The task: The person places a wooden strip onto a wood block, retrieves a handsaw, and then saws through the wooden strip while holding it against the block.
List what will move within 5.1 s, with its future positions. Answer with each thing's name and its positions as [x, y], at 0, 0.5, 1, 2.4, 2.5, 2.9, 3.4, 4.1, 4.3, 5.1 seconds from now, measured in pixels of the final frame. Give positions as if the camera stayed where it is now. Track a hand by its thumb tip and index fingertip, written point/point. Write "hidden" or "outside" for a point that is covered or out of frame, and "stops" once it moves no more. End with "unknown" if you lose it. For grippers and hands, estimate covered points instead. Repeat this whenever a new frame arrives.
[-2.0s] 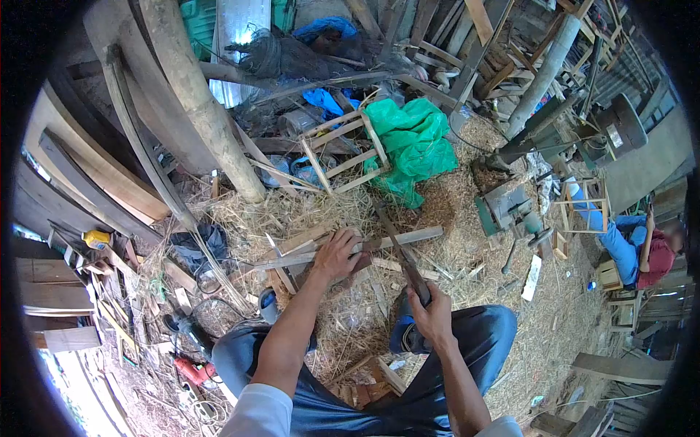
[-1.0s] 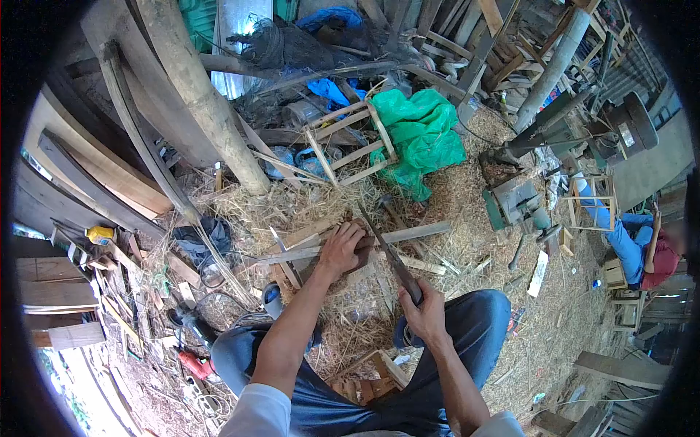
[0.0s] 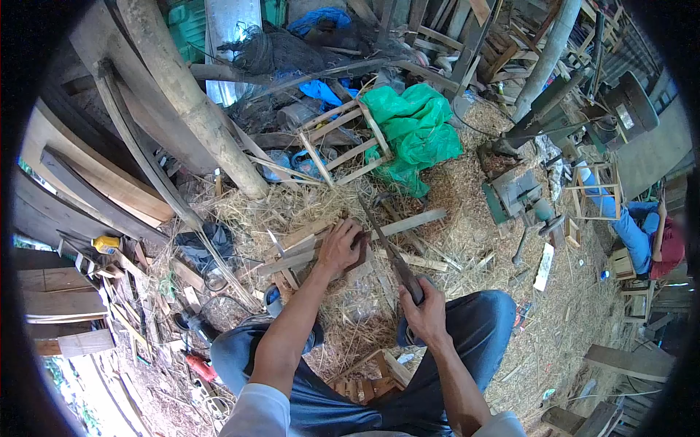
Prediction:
handsaw with dark wooden handle: [389, 250] [383, 250] [369, 236] [362, 218] [365, 217] [370, 233] [366, 227] [374, 232] [361, 218] [364, 225]
left hand: [360, 237]/[360, 228] [356, 219]/[347, 212] [348, 222]/[347, 211] [354, 226]/[350, 218] [350, 223]/[346, 214] [359, 228]/[353, 220] [357, 226]/[351, 218] [359, 225]/[351, 217] stops
right hand: [402, 287]/[412, 295] [395, 285]/[404, 291] [375, 262]/[382, 266] [365, 237]/[376, 249] [367, 240]/[378, 251] [374, 251]/[389, 260] [376, 249]/[379, 236] [385, 246]/[386, 233] [374, 240]/[375, 228] [378, 250]/[380, 237]

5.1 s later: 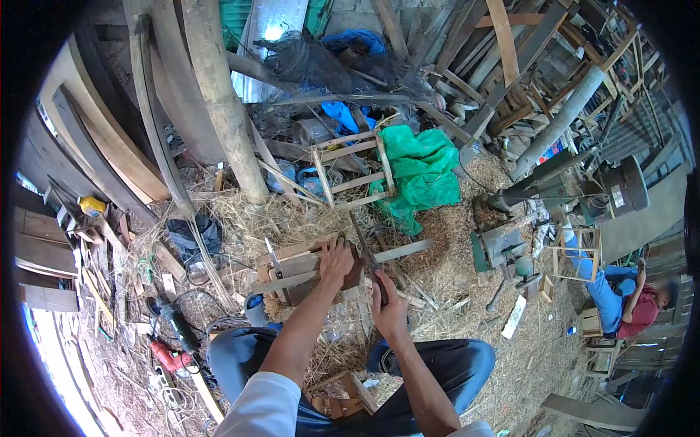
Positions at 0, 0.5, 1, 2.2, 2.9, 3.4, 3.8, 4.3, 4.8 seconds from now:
handsaw with dark wooden handle: [369, 258] [370, 256] [367, 245] [380, 273] [375, 276] [382, 268] [374, 263] [377, 279] [375, 282]
left hand: [356, 257]/[346, 244] [349, 253]/[345, 241] [363, 259]/[351, 248] [345, 274]/[349, 255] [345, 275]/[351, 263] [344, 276]/[349, 263] [353, 248]/[350, 239] [347, 243]/[341, 240] [351, 246]/[341, 239]
right hand: [378, 283]/[381, 271] [378, 273]/[380, 259] [377, 257]/[379, 247] [391, 301]/[394, 287] [386, 305]/[391, 320] [389, 301]/[388, 317] [377, 295]/[378, 310] [379, 319]/[384, 319] [385, 314]/[386, 323]

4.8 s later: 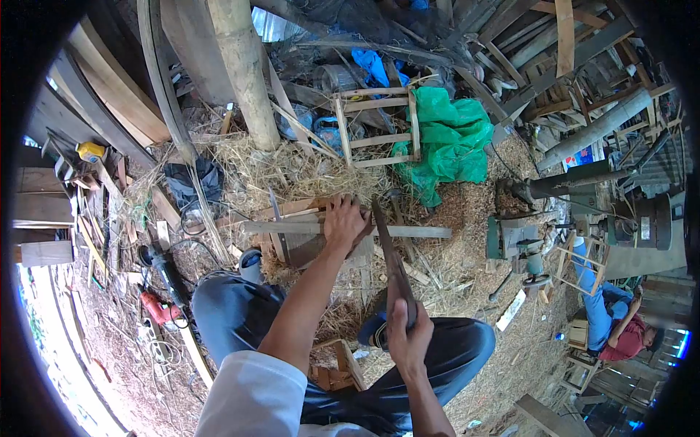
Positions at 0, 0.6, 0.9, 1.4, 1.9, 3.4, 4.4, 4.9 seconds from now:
handsaw with dark wooden handle: [392, 262] [396, 227] [389, 243] [385, 207] [389, 228] [394, 226] [406, 209] [394, 223]
right hand: [398, 303]/[396, 311] [397, 255]/[399, 268] [391, 284]/[392, 293] [385, 222]/[386, 238] [394, 256]/[395, 267] [399, 253]/[400, 269] [413, 220]/[415, 245] [401, 247]/[403, 263]

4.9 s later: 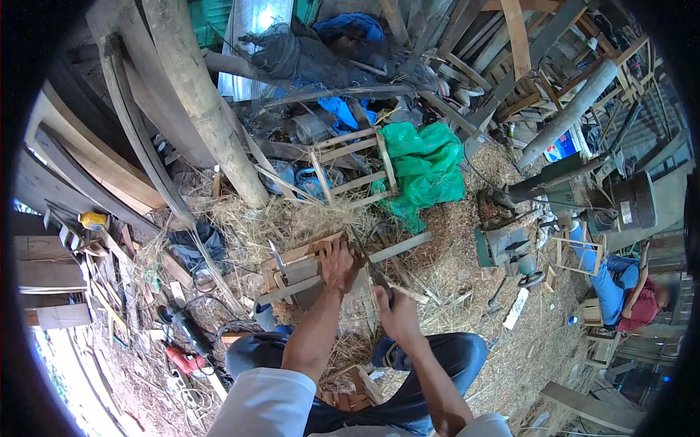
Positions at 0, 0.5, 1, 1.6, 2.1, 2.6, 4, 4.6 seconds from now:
handsaw with dark wooden handle: [373, 270] [372, 260] [375, 257] [376, 269] [366, 250] [376, 269] [403, 286] [406, 284]
left hand: [350, 252]/[340, 242] [356, 251]/[343, 241] [359, 253]/[345, 245] [352, 250]/[344, 241] [355, 250]/[344, 242] [360, 254]/[344, 243] [361, 265]/[356, 255] [347, 274]/[350, 257]
right hand: [381, 290]/[387, 300] [378, 274]/[382, 277] [382, 266]/[392, 285] [388, 284]/[394, 299] [374, 254]/[380, 264] [387, 273]/[396, 286] [422, 305]/[414, 325] [414, 312]/[408, 329]

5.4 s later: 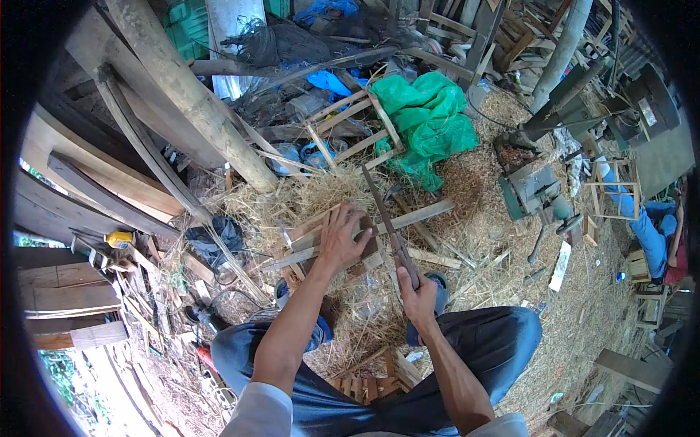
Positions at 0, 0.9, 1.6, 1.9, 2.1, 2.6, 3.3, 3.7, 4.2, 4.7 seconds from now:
handsaw with dark wooden handle: [394, 234] [388, 258] [388, 271] [386, 259] [385, 254] [379, 233] [384, 253] [384, 254] [379, 236] [384, 240]
left hand: [369, 236]/[364, 218] [364, 238]/[353, 210] stops
right hand: [400, 269]/[405, 286] [395, 283]/[400, 303] [394, 298]/[398, 318] [392, 284]/[394, 291] [392, 287]/[394, 291] [388, 273]/[392, 284] [388, 276]/[393, 297] [386, 277]/[389, 290] [388, 261]/[390, 279] [389, 271]/[391, 286]

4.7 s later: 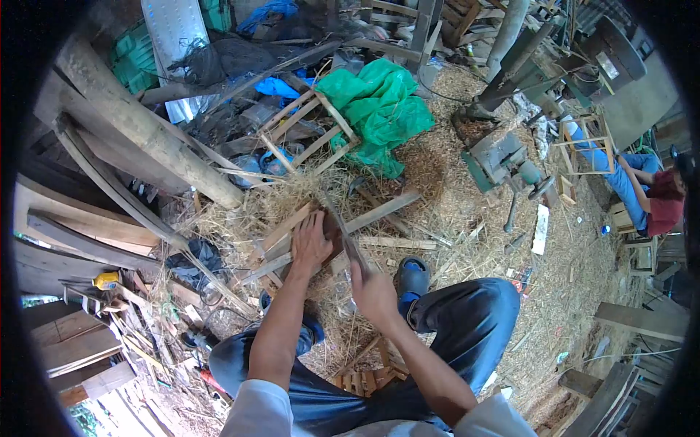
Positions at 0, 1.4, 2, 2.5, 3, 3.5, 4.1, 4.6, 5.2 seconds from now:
handsaw with dark wooden handle: [347, 237] [374, 274] [334, 231] [328, 219] [334, 224] [340, 224] [352, 244] [352, 241] [329, 204]
left hand: [327, 237]/[320, 214] [331, 237]/[321, 218] [321, 219]/[311, 212] [324, 216]/[312, 209] stops
right hand: [356, 267]/[362, 280] [387, 306]/[401, 312] [344, 257]/[359, 263] [340, 243]/[359, 257] [348, 261]/[362, 264] [347, 249]/[359, 256] [358, 268]/[369, 272] [355, 265]/[367, 274] [338, 230]/[349, 236]

